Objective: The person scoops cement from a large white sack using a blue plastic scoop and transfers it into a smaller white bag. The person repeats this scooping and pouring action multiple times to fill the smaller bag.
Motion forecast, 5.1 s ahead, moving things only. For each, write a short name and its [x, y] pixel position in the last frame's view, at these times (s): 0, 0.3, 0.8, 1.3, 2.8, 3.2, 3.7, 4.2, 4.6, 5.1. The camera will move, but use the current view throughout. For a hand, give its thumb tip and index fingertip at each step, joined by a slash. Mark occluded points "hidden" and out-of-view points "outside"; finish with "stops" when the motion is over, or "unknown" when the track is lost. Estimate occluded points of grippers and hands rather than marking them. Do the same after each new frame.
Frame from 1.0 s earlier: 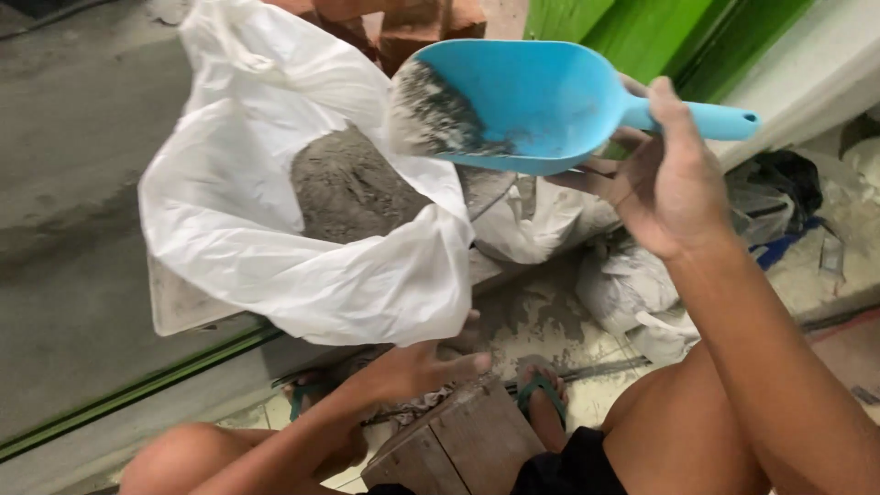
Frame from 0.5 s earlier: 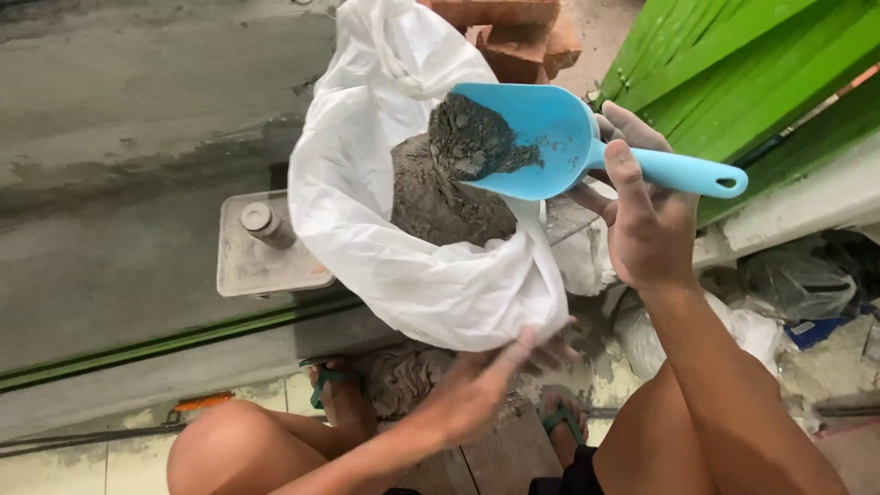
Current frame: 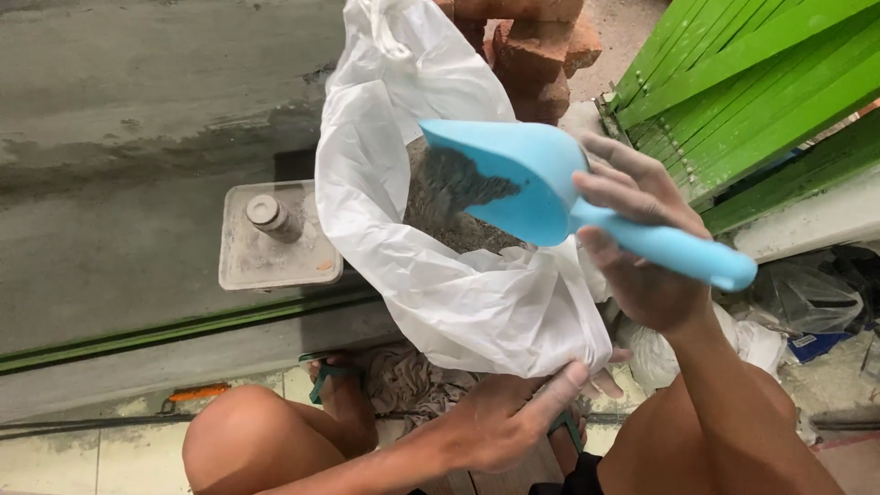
blue plastic scoop: [539, 186] [533, 192] [569, 177] [762, 130] [675, 224] [633, 244] [635, 250] [619, 253] [625, 252] [698, 245]
large white plastic bag with cement: [440, 213] [438, 204] [446, 191] stops
small dusty white cement sack: [617, 255] [617, 255] [617, 255] [617, 255] [658, 235] [667, 234] [669, 234] [672, 230] [648, 242] [640, 244]
left hand: [582, 362]/[633, 351] [529, 467]/[533, 441] [377, 129]/[365, 135] [335, 59]/[313, 16] [612, 283]/[604, 253] [618, 288]/[610, 254] [618, 282]/[608, 243] [617, 280]/[605, 245] [586, 273]/[561, 265] [600, 272]/[577, 271]
right hand: [589, 229]/[585, 185] [556, 246]/[551, 209] [583, 227]/[584, 188] outside/[868, 144] [660, 244]/[656, 223] [623, 263]/[614, 251] [641, 255]/[637, 243] [632, 255]/[627, 245] [671, 242]/[664, 237] [772, 260]/[745, 243]

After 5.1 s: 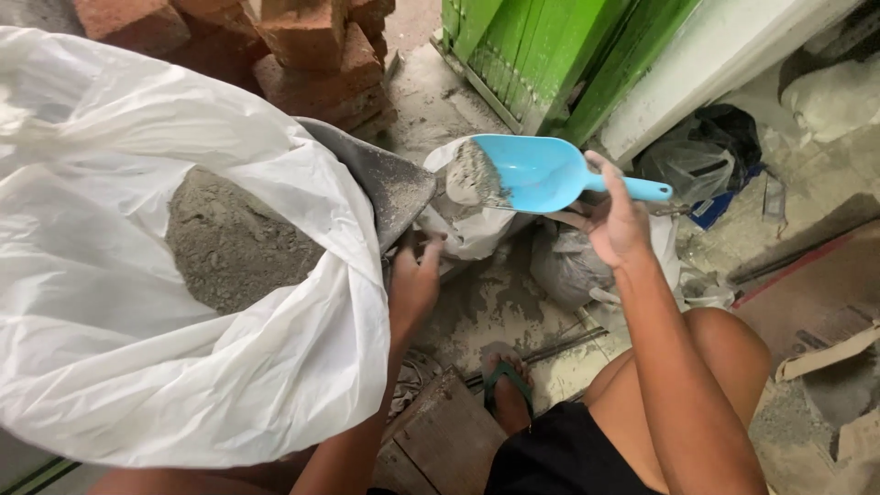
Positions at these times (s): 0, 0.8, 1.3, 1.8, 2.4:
blue plastic scoop: [547, 175] [366, 139] [268, 234] [182, 270] [211, 263]
large white plastic bag with cement: [199, 247] [199, 247] [204, 263] [123, 325] [193, 291]
small dusty white cement sack: [470, 206] [293, 385] [293, 385] [293, 385] hidden
left hand: [449, 246]/[438, 246] outside/[399, 451] [354, 410]/[345, 392] outside [38, 152]/[45, 110]
right hand: [610, 168]/[589, 156] [473, 108]/[432, 96] [325, 217]/[307, 189] [248, 315]/[197, 288] [282, 315]/[233, 310]

